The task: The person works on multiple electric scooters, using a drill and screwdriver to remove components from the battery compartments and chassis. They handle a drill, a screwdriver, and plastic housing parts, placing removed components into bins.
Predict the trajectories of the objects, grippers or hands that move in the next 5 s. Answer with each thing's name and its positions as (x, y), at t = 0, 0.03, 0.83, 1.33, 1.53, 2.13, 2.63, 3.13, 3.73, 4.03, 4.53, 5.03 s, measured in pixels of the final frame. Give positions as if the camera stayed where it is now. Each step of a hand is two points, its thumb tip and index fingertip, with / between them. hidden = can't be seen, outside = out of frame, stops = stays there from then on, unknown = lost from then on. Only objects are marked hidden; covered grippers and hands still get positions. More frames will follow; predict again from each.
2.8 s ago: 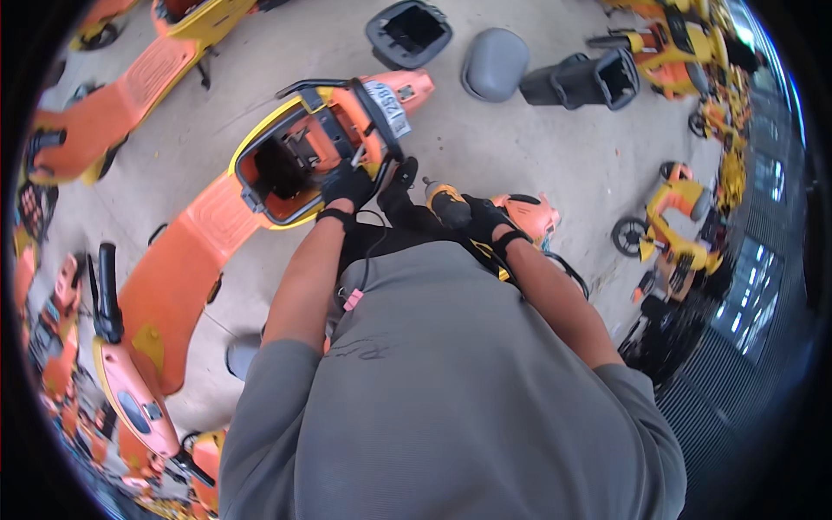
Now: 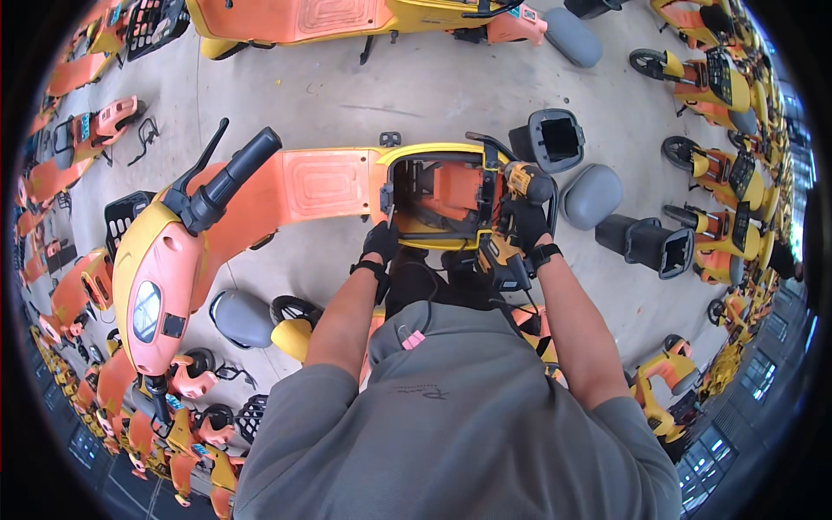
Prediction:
yellow and black cordless drill: (523, 195) (524, 195) (523, 190) (522, 193) (524, 190) (526, 190) (530, 193) (531, 226) (521, 321) (530, 328) (538, 327) (530, 309)
blue-handled screwdriver: (389, 221) (390, 220) (393, 218) (393, 220) (394, 220) (398, 223) (398, 220) (423, 196) (494, 160) (464, 158) (584, 129) (380, 175)
left hand: (397, 225)/(390, 229) (397, 224)/(390, 228) (395, 225)/(391, 226) (397, 227)/(392, 227) (398, 228)/(393, 228) (398, 228)/(395, 227) (399, 225)/(395, 225) (432, 207)/(426, 204) (494, 175)/(489, 166) (479, 160)/(469, 156) (600, 142)/(593, 137) (391, 179)/(383, 187)
right hand: (505, 209)/(505, 211) (507, 209)/(506, 210) (502, 204)/(504, 205) (502, 207)/(503, 208) (503, 207)/(504, 206) (508, 207)/(507, 204) (510, 211)/(510, 207) (510, 245)/(510, 237) (525, 323)/(519, 313) (533, 329)/(529, 316) (537, 327)/(533, 316) (526, 317)/(526, 298)

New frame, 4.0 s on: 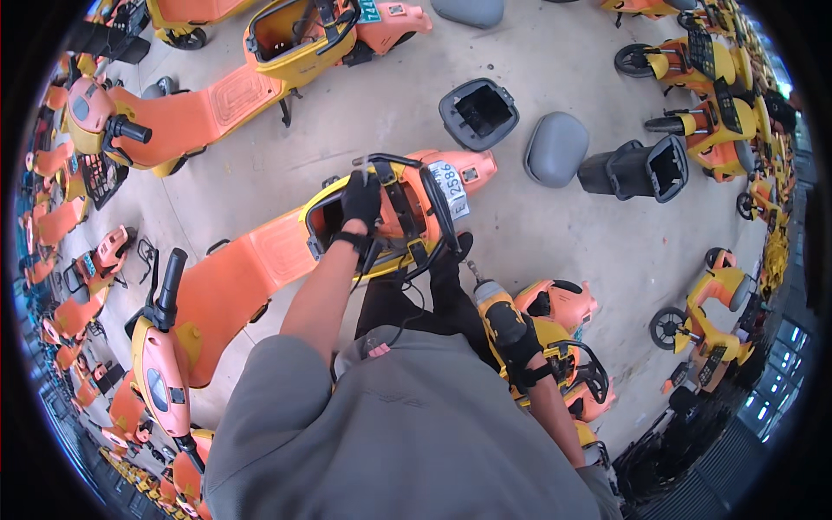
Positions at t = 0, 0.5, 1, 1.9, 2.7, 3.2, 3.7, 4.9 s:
yellow and black cordless drill: (501, 318) (515, 313) (481, 302) (424, 196) (418, 190) (422, 191) (415, 192) (448, 221)
blue-handled screwdriver: (365, 185) (436, 100) (311, 230) (355, 265) (356, 266) (356, 264) (356, 263) (365, 207)
left hand: (377, 180)/(371, 180) (460, 102)/(456, 101) (319, 230)/(319, 238) (357, 270)/(358, 271) (360, 267)/(361, 272) (360, 268)/(359, 270) (362, 272)/(360, 270) (373, 216)/(373, 214)
right hand: (503, 319)/(495, 307) (514, 314)/(506, 304) (476, 313)/(475, 292) (414, 224)/(413, 216) (404, 219)/(408, 220) (405, 215)/(406, 215) (405, 217)/(405, 221) (427, 248)/(430, 243)

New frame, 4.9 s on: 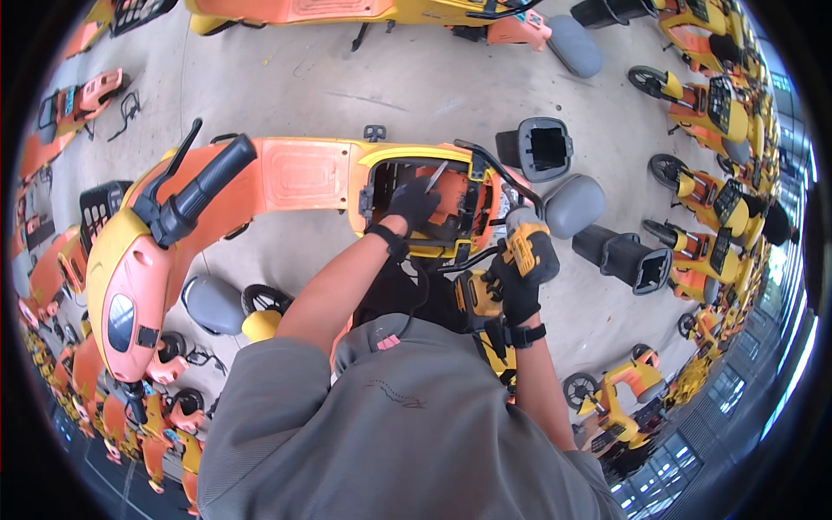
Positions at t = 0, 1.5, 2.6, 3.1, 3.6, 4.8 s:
yellow and black cordless drill: (528, 248) (544, 320) (540, 327) (547, 330) (576, 315) (595, 302)
blue-handled screwdriver: (430, 183) (497, 269) (541, 279) (517, 281) (537, 251) (504, 216)
left hand: (436, 196)/(433, 193) (519, 280)/(512, 279) (568, 257)/(566, 258) (536, 276)/(544, 261) (553, 233)/(547, 233) (511, 214)/(514, 213)
right hand: (498, 262)/(500, 257) (528, 325)/(540, 316) (527, 328)/(524, 332) (532, 330)/(533, 335) (564, 316)/(565, 318) (592, 308)/(588, 306)

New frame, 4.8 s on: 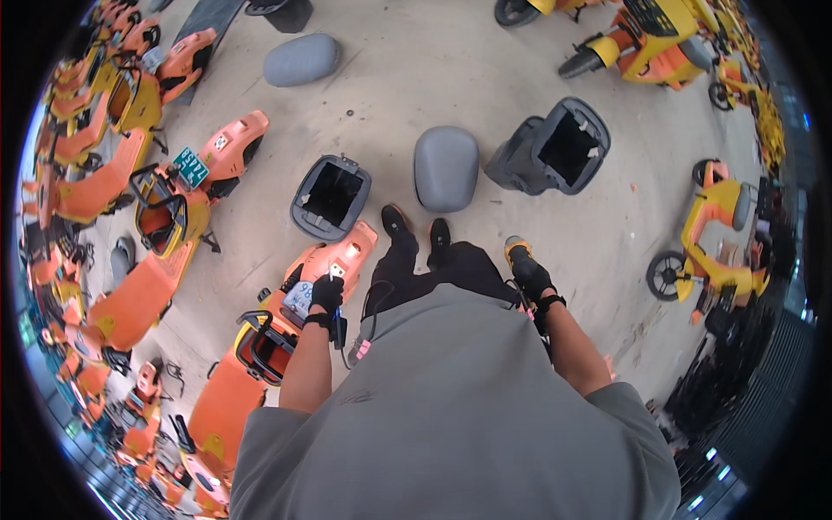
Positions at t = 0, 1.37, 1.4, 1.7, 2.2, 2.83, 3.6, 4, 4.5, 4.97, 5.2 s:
yellow and black cordless drill: (520, 259) (525, 314) (520, 312) (493, 314) (483, 327) (492, 324) (617, 307) (638, 267) (660, 256) (657, 268) (656, 262)
blue-handled screwdriver: (333, 296) (503, 227) (502, 226) (499, 216) (456, 204) (484, 231) (592, 195) (595, 178) (605, 249) (569, 297) (587, 296)
metal socket bit: hidden hidden hidden hidden hidden hidden (606, 226) (620, 208) (637, 247) (606, 277) (622, 278)
left hand: (340, 287)/(340, 285) (504, 236)/(495, 232) (504, 238)/(495, 233) (502, 223)/(491, 219) (456, 213)/(452, 207) (486, 236)/(484, 235) (608, 205)/(604, 218) (623, 191)/(616, 197) (632, 243)/(626, 238) (598, 286)/(593, 271) (616, 287)/(611, 272)
right hand: (516, 272)/(518, 268) (512, 316)/(511, 319) (508, 315)/(509, 319) (485, 317)/(486, 314) (472, 325)/(478, 322) (480, 323)/(483, 319) (624, 291)/(609, 280) (622, 274)/(617, 258) (646, 273)/(639, 260) (640, 284)/(633, 285) (635, 285)/(630, 280)

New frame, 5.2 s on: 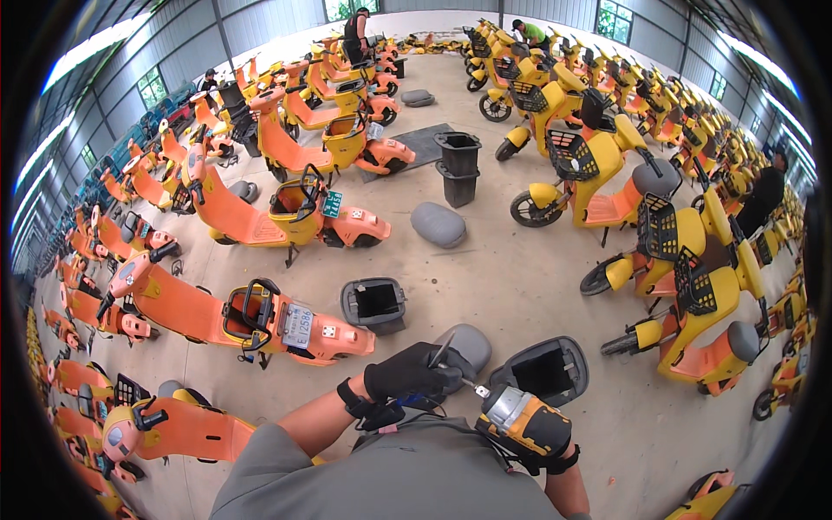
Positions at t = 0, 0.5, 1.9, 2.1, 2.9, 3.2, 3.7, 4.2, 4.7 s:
yellow and black cordless drill: (525, 421) (535, 431) (548, 428) (551, 427) (542, 398) (528, 376) (507, 314) (469, 278) (442, 271)
blue-handled screwdriver: (430, 364) (450, 369) (480, 372) (489, 379) (406, 349) (284, 343) (251, 322) stops
metal socket bit: (469, 383) (482, 392) (501, 393) (497, 381) (488, 352) (478, 337) (474, 286) (434, 261) (407, 254)
left hand: (456, 376)/(463, 374) (474, 377)/(476, 386) (501, 388)/(510, 389) (511, 395)/(513, 394) (428, 343)/(434, 330) (293, 334)/(296, 333) (252, 318)/(251, 319) stops
right hand: (493, 431)/(486, 416) (513, 443)/(508, 426) (530, 443)/(518, 432) (526, 442)/(521, 423) (514, 419)/(521, 390) (510, 393)/(515, 377) (493, 338)/(494, 329) (461, 304)/(461, 298) (435, 289)/(434, 284)

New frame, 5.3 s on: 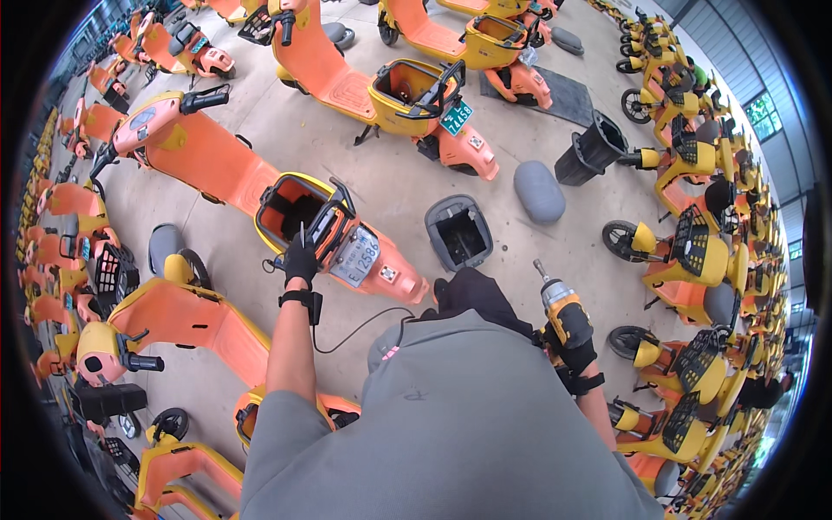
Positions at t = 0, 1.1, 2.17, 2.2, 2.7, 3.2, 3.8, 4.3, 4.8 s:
yellow and black cordless drill: (566, 315) (567, 307) (560, 236) (560, 231) (554, 190) (542, 175) (508, 161) (507, 164) (525, 171)
blue-handled screwdriver: (302, 243) (297, 246) (286, 264) (286, 264) (284, 271) (318, 200) (381, 128) (409, 124) (326, 154)
metal socket bit: (539, 268) (543, 262) (528, 202) (528, 198) (521, 161) (511, 149) (484, 134) (487, 136) (508, 141)
left hand: (308, 236)/(306, 233) (306, 238)/(304, 235) (296, 256)/(290, 251) (295, 258)/(289, 252) (291, 261)/(286, 262) (329, 192)/(328, 197) (392, 126)/(393, 134) (410, 125)/(412, 127) (335, 161)/(333, 167)
right hand: (548, 331)/(550, 317) (553, 320)/(554, 308) (552, 251)/(551, 240) (552, 247)/(551, 236) (548, 203)/(546, 194) (536, 187)/(536, 181) (498, 169)/(500, 163) (492, 169)/(496, 163) (509, 178)/(513, 171)

